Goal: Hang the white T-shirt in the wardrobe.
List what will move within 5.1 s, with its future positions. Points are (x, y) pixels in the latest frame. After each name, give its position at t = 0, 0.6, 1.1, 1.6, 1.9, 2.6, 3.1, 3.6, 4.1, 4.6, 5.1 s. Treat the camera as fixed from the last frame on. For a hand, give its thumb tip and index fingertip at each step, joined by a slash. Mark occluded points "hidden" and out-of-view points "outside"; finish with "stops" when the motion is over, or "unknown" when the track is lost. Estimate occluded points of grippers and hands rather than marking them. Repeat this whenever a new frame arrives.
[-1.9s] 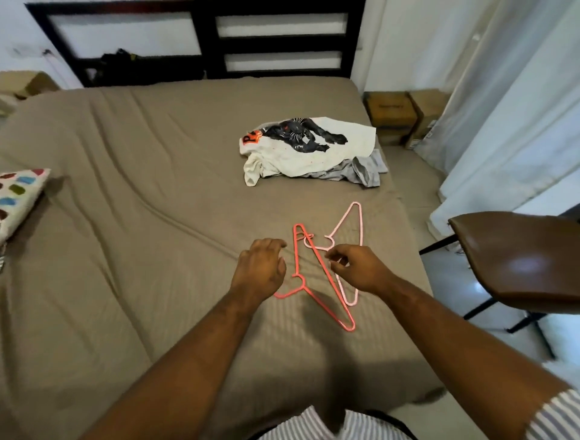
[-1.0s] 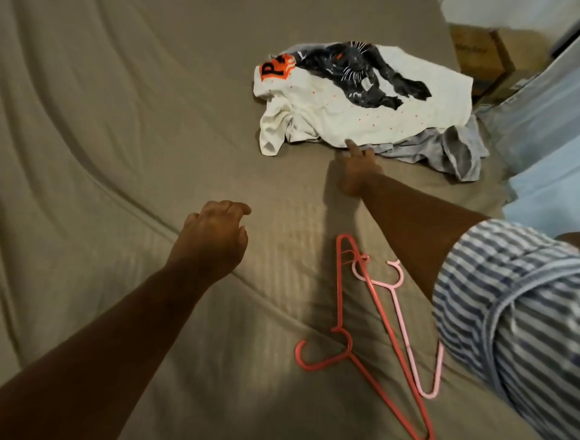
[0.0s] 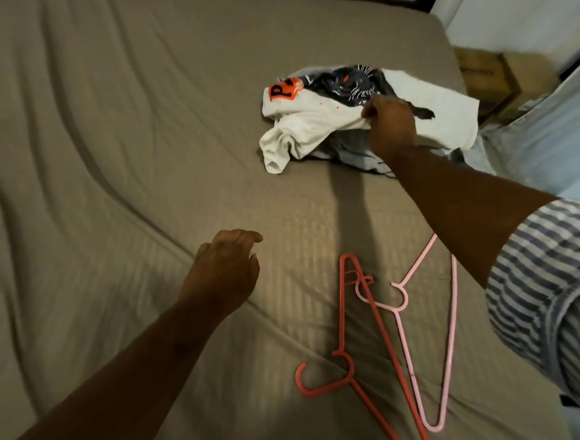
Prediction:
white Panther T-shirt: (358, 111) outside hidden hidden hidden hidden hidden hidden hidden (171, 299) (171, 299)

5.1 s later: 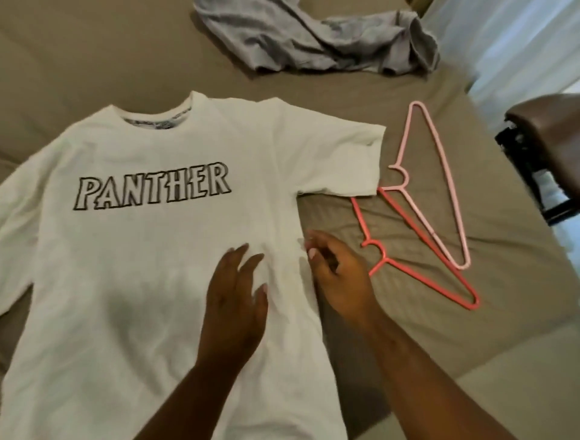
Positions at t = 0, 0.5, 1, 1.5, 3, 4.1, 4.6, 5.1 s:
white Panther T-shirt: (168, 268) (168, 268) (168, 268) (168, 268) (168, 268) (196, 307) (177, 293) (150, 299)
light pink plastic hanger: (428, 181) (420, 185) (513, 122) (469, 112) (249, 156) (188, 94) (152, 142) (169, 140)
left hand: (262, 286)/(257, 256) (378, 269)/(360, 232) (404, 276)/(407, 234) (427, 206)/(424, 192) (165, 161)/(162, 136) (131, 208)/(119, 217) (38, 183)/(38, 174) outside
right hand: (315, 250)/(310, 234) (443, 228)/(456, 225) (548, 195)/(545, 189) (461, 194)/(461, 190) (277, 163)/(260, 163) (202, 116)/(184, 131) (181, 134)/(168, 129) (202, 142)/(173, 135)

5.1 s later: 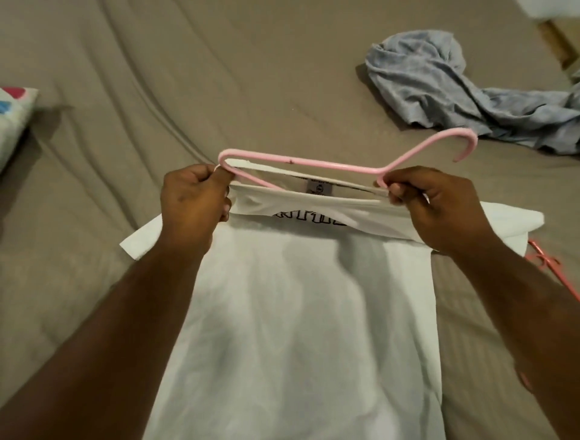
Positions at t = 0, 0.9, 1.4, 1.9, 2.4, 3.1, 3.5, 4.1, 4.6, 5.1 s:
white Panther T-shirt: (308, 308) (309, 331) outside hidden hidden hidden hidden hidden hidden hidden
light pink plastic hanger: (349, 174) (320, 180) hidden hidden hidden hidden hidden hidden hidden hidden
left hand: (228, 163)/(227, 186) (294, 170)/(269, 213) unknown
right hand: (396, 187)/(380, 177) (332, 182)/(335, 184) unknown

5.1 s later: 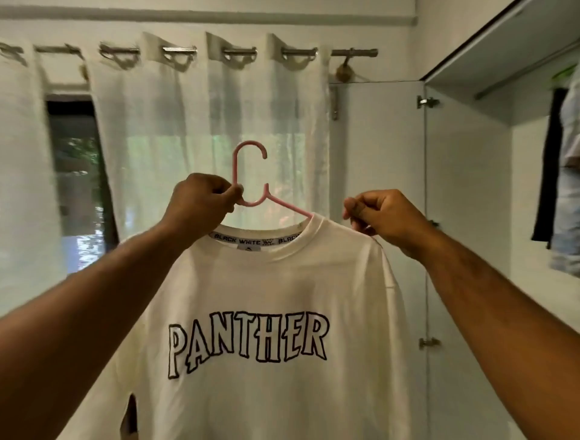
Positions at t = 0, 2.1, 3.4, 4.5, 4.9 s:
white Panther T-shirt: (254, 340) (422, 200) (532, 154) (502, 165) (487, 170)
light pink plastic hanger: (256, 201) (426, 160) (518, 102) (497, 115) (483, 125)
left hand: (240, 181)/(240, 201) (414, 160)/(423, 159) (499, 136)/(504, 131) (498, 141)/(504, 136) (491, 143)/(495, 138)
right hand: (345, 202)/(344, 218) (466, 156)/(476, 158) (536, 82)/(539, 73) (514, 101)/(523, 93) (508, 108)/(517, 98)

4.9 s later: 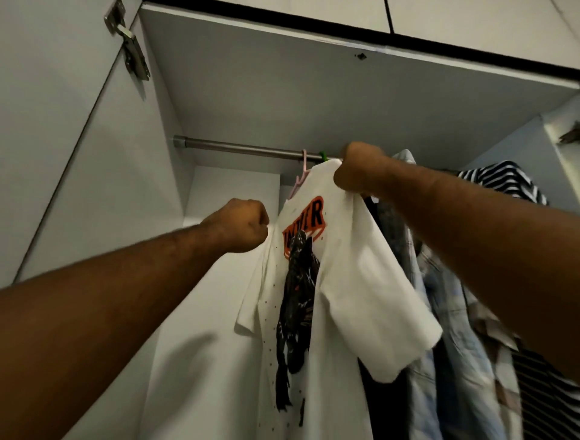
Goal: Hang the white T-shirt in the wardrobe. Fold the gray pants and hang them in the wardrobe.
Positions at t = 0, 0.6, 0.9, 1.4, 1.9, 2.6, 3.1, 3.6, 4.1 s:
white Panther T-shirt: (326, 290) (516, 404) (516, 404) (516, 404) hidden hidden hidden hidden hidden
light pink plastic hanger: (302, 174) (390, 157) hidden hidden hidden hidden hidden hidden hidden
left hand: (264, 223)/(264, 218) (370, 277)/(355, 222) outside/(456, 390) outside unknown
right hand: (345, 169)/(348, 163) (479, 296)/(441, 240) outside/(559, 436) outside unknown

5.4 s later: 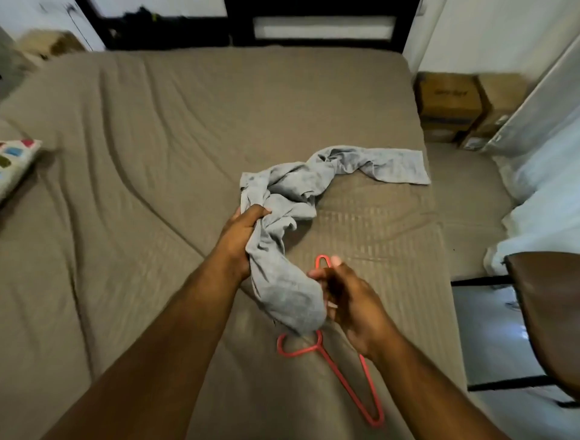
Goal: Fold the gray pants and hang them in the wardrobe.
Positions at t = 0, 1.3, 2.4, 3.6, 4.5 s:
gray pants: (285, 213) (194, 232) (242, 209) (219, 3) (184, 79)
left hand: (273, 213)/(279, 205) outside outside unknown
right hand: (331, 261)/(307, 276) outside/(6, 148) unknown

